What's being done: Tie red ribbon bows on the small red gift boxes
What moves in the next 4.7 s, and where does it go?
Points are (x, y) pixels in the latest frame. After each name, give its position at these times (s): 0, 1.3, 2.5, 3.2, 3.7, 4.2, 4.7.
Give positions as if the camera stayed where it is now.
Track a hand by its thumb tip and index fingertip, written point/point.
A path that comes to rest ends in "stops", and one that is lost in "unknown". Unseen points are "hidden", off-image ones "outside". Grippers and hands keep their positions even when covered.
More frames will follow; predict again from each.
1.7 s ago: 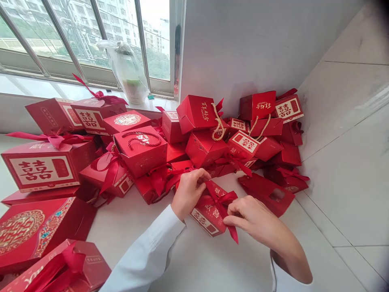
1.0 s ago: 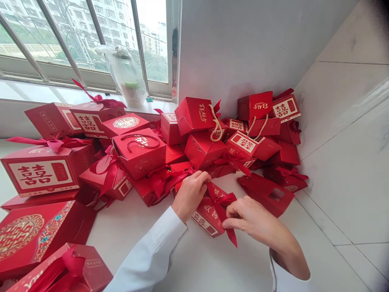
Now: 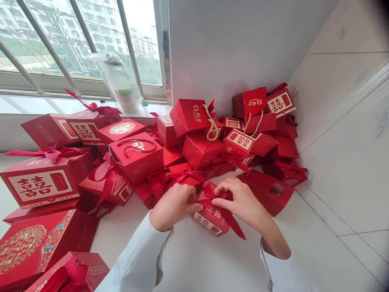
left hand: (202, 206)/(193, 208) (200, 210)/(186, 214) (204, 193)/(204, 193) (201, 188)/(208, 191) (202, 188)/(209, 190) (201, 187)/(208, 187) (206, 197)/(206, 192)
right hand: (213, 200)/(216, 200) (229, 196)/(226, 197) (226, 196)/(222, 194) (229, 197)/(222, 190) (230, 195)/(222, 188) (230, 195)/(224, 188) (230, 197)/(223, 191)

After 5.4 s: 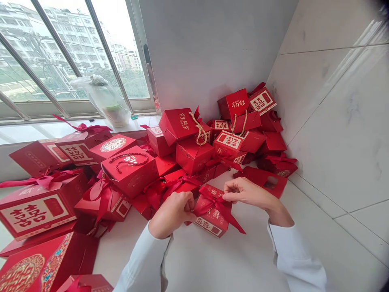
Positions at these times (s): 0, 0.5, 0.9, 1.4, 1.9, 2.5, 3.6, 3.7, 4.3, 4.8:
small red gift box with ribbon bow: (212, 211) (212, 211) (212, 212) (215, 214) (214, 211) (213, 211) (212, 212) (212, 212) (219, 215) (216, 215)
left hand: (193, 217)/(192, 213) (191, 215)/(192, 211) (201, 203)/(195, 201) (217, 201)/(222, 210) (204, 189)/(207, 182) (204, 203)/(200, 205) (201, 201)/(201, 203) (201, 201)/(201, 203) (220, 200)/(223, 208) (221, 200)/(216, 201)

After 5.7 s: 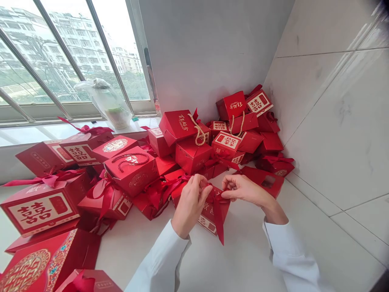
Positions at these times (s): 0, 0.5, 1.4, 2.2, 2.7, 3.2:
left hand: (211, 187)/(209, 187) (210, 185)/(207, 193) (206, 180)/(203, 180) (201, 196)/(197, 201) (198, 203)/(197, 202) (206, 199)/(209, 202)
right hand: (223, 195)/(226, 192) (222, 193)/(220, 190) (213, 193)/(215, 196) (208, 196)/(212, 198) (210, 193)/(216, 198) (215, 198)/(215, 192)

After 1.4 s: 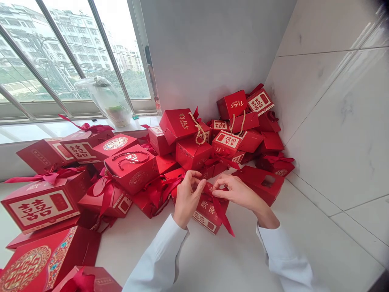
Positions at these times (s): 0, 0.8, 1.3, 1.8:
left hand: (206, 179)/(203, 178) (201, 195)/(197, 200) (198, 201)/(197, 201) (205, 198)/(209, 201)

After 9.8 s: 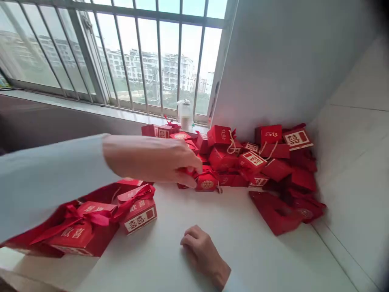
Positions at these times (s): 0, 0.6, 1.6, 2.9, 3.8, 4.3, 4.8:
tapered red gift box with cut-out handle: (275, 213) (275, 213) (260, 211) (239, 209) (226, 216) (229, 211) (227, 212)
left hand: (164, 160)/(166, 160) (229, 182)/(230, 185) (228, 192)/(229, 192) (240, 195)/(243, 193) (239, 190)/(235, 196) (238, 186)/(236, 183) (233, 199)/(234, 199)
right hand: (190, 244)/(182, 248) (236, 200)/(233, 197) (262, 211)/(265, 207) (251, 209)/(254, 203) (237, 195)/(237, 187) (230, 206)/(235, 198) (237, 201)/(237, 201)

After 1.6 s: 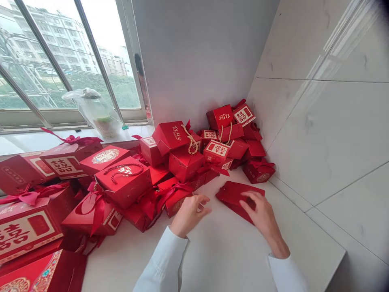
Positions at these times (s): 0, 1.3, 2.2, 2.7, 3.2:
tapered red gift box with cut-out handle: (239, 200) (230, 222) (225, 250) (226, 242) (222, 239)
left hand: (211, 207)/(210, 203) (229, 211)/(228, 203) (229, 212)/(227, 221) (227, 207)/(222, 204) (223, 220)/(224, 219)
right hand: (243, 201)/(242, 194) (242, 216)/(240, 205) (227, 214)/(219, 199) (225, 235)/(224, 217) (228, 221)/(227, 217)

